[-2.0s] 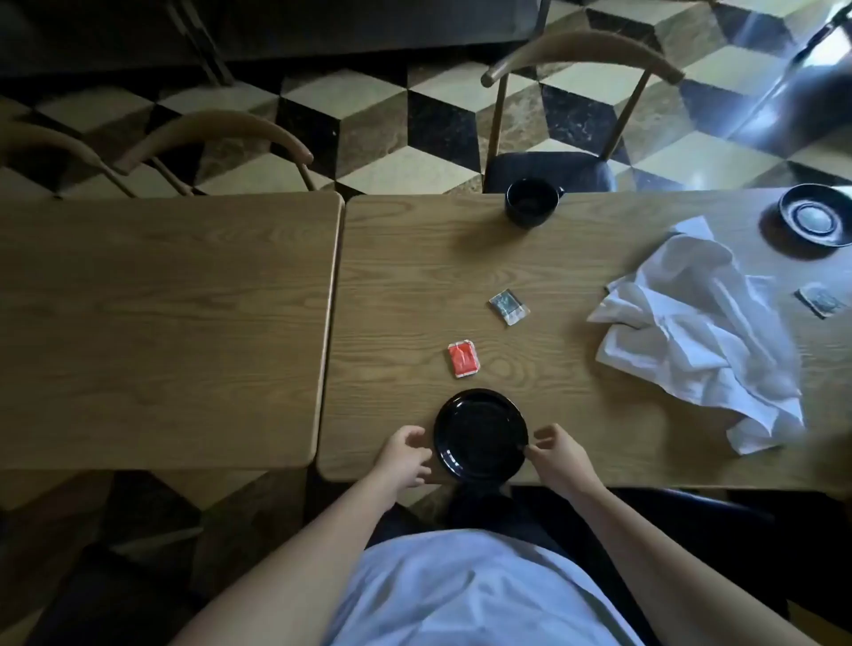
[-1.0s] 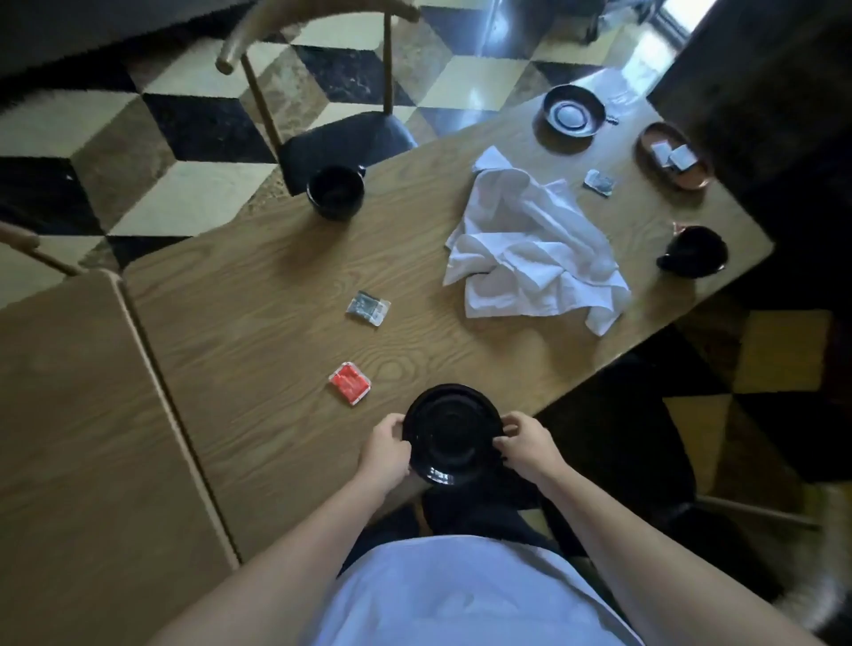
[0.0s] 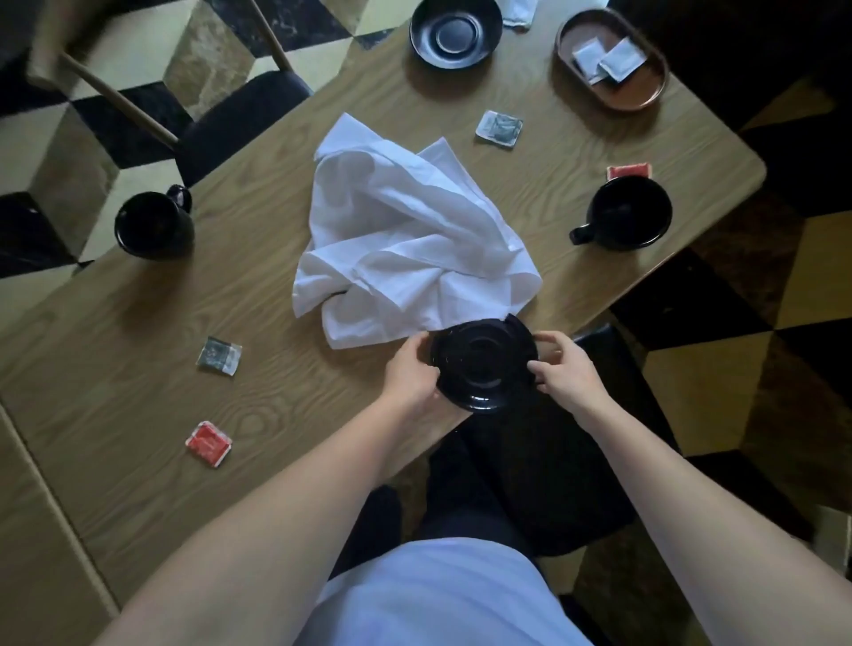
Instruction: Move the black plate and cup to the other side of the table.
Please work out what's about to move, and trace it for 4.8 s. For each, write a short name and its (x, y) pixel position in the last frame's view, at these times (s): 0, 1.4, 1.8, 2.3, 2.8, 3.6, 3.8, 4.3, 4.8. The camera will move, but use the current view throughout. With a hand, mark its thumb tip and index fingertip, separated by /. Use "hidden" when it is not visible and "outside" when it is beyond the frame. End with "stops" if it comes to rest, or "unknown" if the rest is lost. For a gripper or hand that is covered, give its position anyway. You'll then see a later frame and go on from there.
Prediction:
matte black saucer: (455, 31) (455, 31) (455, 31) (454, 31) (300, 56) (302, 133) (302, 136) (295, 140) (295, 140)
left hand: (429, 376)/(434, 339) (432, 364)/(417, 377) (403, 100)/(411, 94) (422, 60)/(413, 59) (279, 100)/(279, 96) (290, 176)/(285, 173) (287, 178)/(283, 176) (386, 204)/(382, 196) (611, 208)/(573, 215)
right hand: (533, 365)/(531, 339) (520, 349)/(517, 337) (501, 109)/(502, 110) (479, 40)/(485, 49) (341, 77)/(342, 78) (342, 141)/(344, 144) (340, 148)/(345, 149) (435, 187)/(433, 177) (657, 226)/(666, 239)

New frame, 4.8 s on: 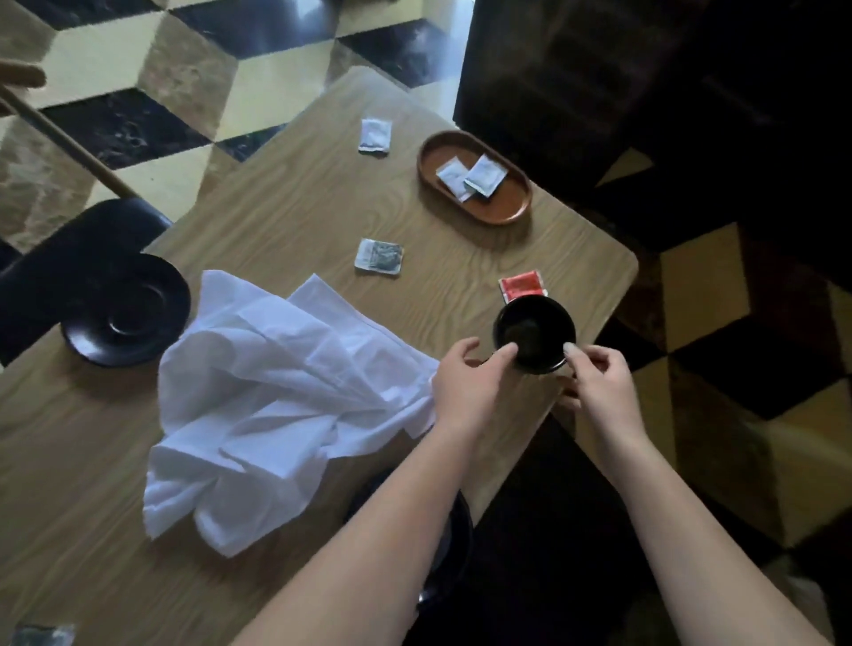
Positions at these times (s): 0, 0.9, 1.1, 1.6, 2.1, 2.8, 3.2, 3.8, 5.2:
black cup: (534, 334) (421, 526) (411, 540) (410, 540) (419, 537) stops
black cup: outside outside outside outside outside outside outside outside (107, 296)
left hand: (518, 343)/(479, 340) (400, 571)/(405, 539) (389, 590)/(395, 559) (385, 584)/(376, 555) (216, 618)/(231, 613) outside outside outside (89, 323)/(83, 322)
right hand: (565, 345)/(575, 350) (457, 542)/(445, 504) (441, 551)/(431, 516) (437, 549)/(430, 528) (401, 498)/(424, 461) (13, 483)/(48, 479) outside (23, 370)/(23, 375) (130, 301)/(138, 304)

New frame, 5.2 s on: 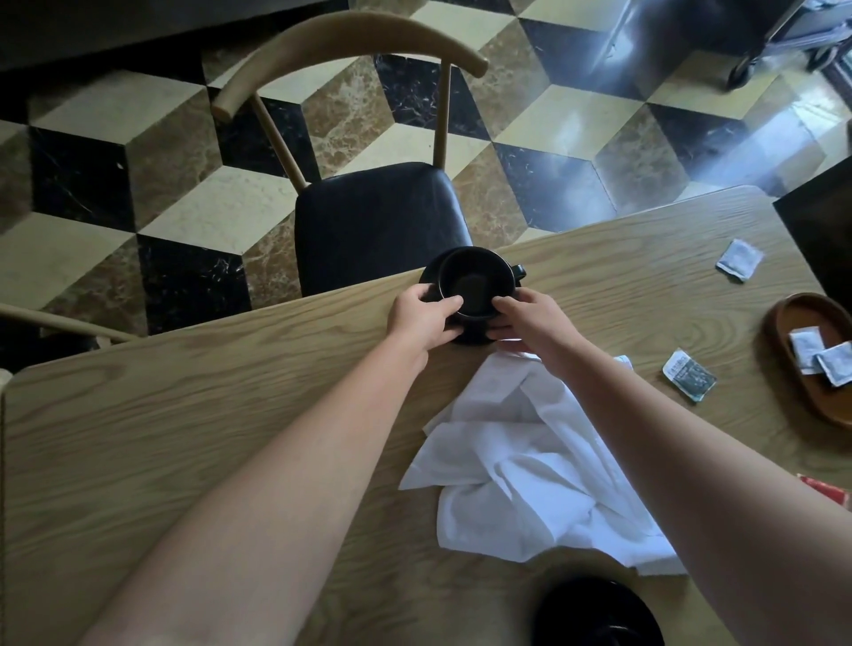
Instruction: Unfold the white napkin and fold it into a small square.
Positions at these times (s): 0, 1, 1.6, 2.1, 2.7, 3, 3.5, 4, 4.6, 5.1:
white cloth napkin: (532, 480) (554, 463) (600, 551) outside outside outside outside outside (213, 579) (251, 628)
left hand: (461, 301)/(443, 290) (524, 459)/(526, 482) (610, 546)/(607, 563) outside unknown
right hand: (496, 302)/(488, 302) (562, 513)/(563, 522) (771, 597)/(744, 601) unknown

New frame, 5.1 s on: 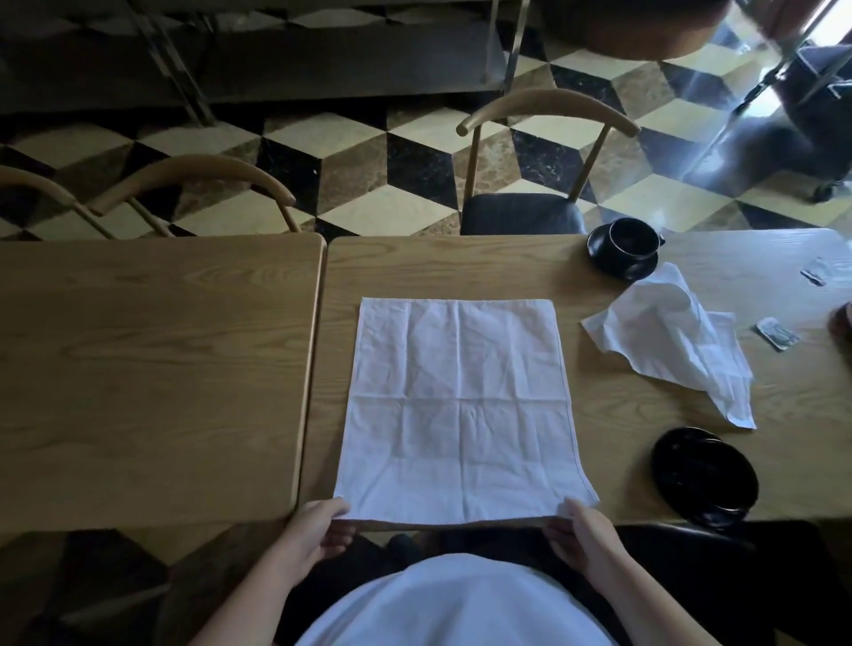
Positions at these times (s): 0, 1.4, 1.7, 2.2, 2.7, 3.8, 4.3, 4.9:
white cloth napkin: (461, 404) (461, 342) (461, 343) (461, 344) (462, 344) (458, 343) (480, 315) (484, 208)
left hand: (347, 511)/(347, 517) (362, 300)/(364, 305) (365, 303)/(367, 307) (370, 306)/(364, 309) (370, 308)/(361, 299) (374, 365)/(365, 378) (455, 339)/(460, 348) (419, 176)/(426, 178)
right hand: (561, 507)/(555, 516) (550, 304)/(546, 309) (545, 306)/(546, 305) (551, 315)/(563, 319) (548, 306)/(554, 311) (544, 346)/(566, 353) (474, 344)/(454, 387) (511, 178)/(503, 173)

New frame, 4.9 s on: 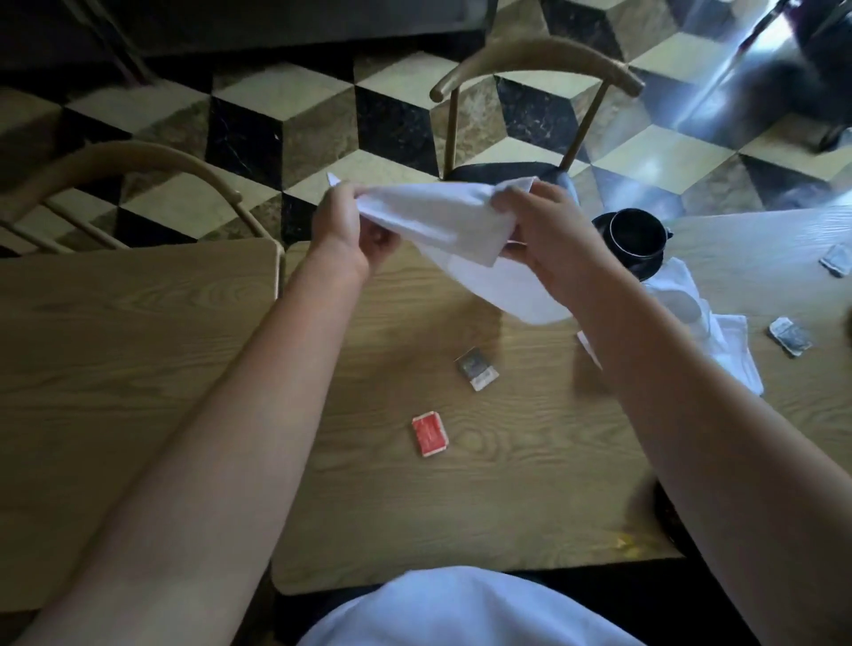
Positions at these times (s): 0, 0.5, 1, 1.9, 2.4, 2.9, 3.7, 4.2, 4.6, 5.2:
white cloth napkin: (459, 240) (424, 324) (433, 398) (422, 339) (421, 337) (419, 336) (414, 351) (420, 433) (420, 412) (422, 399)
left hand: (375, 197)/(384, 200) (380, 397)/(381, 406) (388, 508)/(379, 507) (365, 306)/(362, 309) (368, 327)/(358, 339) (375, 388)/(372, 391) (388, 394)/(385, 392) (359, 478)/(353, 481) (364, 437)/(365, 443) (370, 378)/(364, 386)
right hand: (493, 205)/(482, 200) (482, 368)/(486, 370) (506, 484)/(514, 478) (469, 294)/(475, 307) (470, 304)/(482, 312) (477, 365)/(490, 376) (464, 384)/(465, 388) (479, 488)/(476, 497) (484, 433)/(479, 434) (478, 376)/(480, 385)

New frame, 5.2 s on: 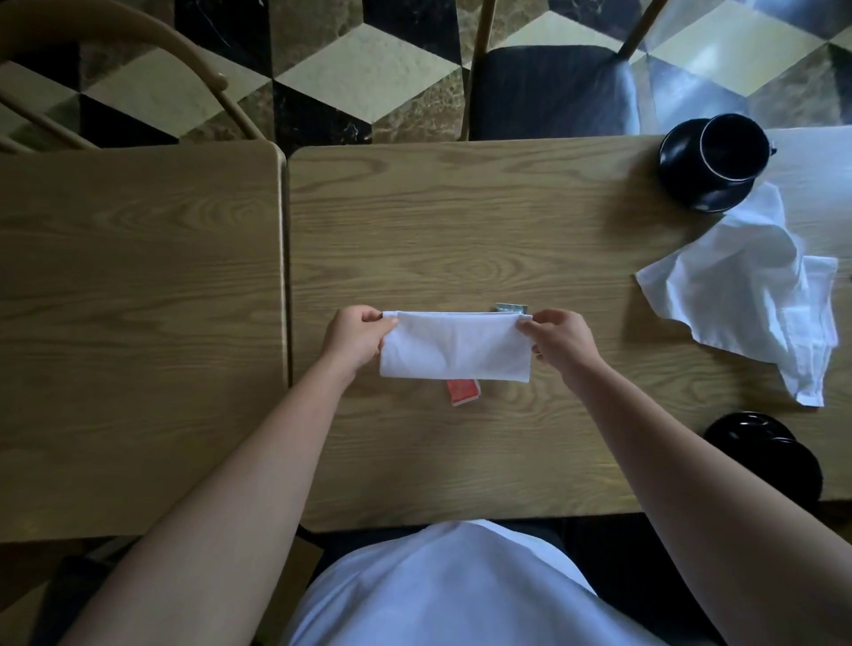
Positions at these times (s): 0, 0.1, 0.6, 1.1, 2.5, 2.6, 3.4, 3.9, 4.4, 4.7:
white cloth napkin: (455, 346) (457, 343) (457, 340) (454, 342) (481, 337) (479, 354) (487, 401) (483, 359) (473, 356) (474, 358)
left hand: (396, 320)/(390, 329) (395, 316)/(388, 323) (397, 311)/(380, 311) (435, 362)/(433, 347) (470, 367)/(480, 361) (464, 383)/(466, 378) (463, 416)/(469, 400) (454, 383)/(451, 394) (446, 349)/(442, 365) (447, 353)/(432, 358)
right hand: (521, 322)/(523, 333) (520, 316)/(524, 329) (514, 316)/(533, 313) (457, 373)/(470, 340) (493, 348)/(498, 349) (494, 381)/(497, 381) (500, 432)/(505, 407) (503, 379)/(504, 393) (502, 354)/(525, 379) (509, 362)/(528, 379)

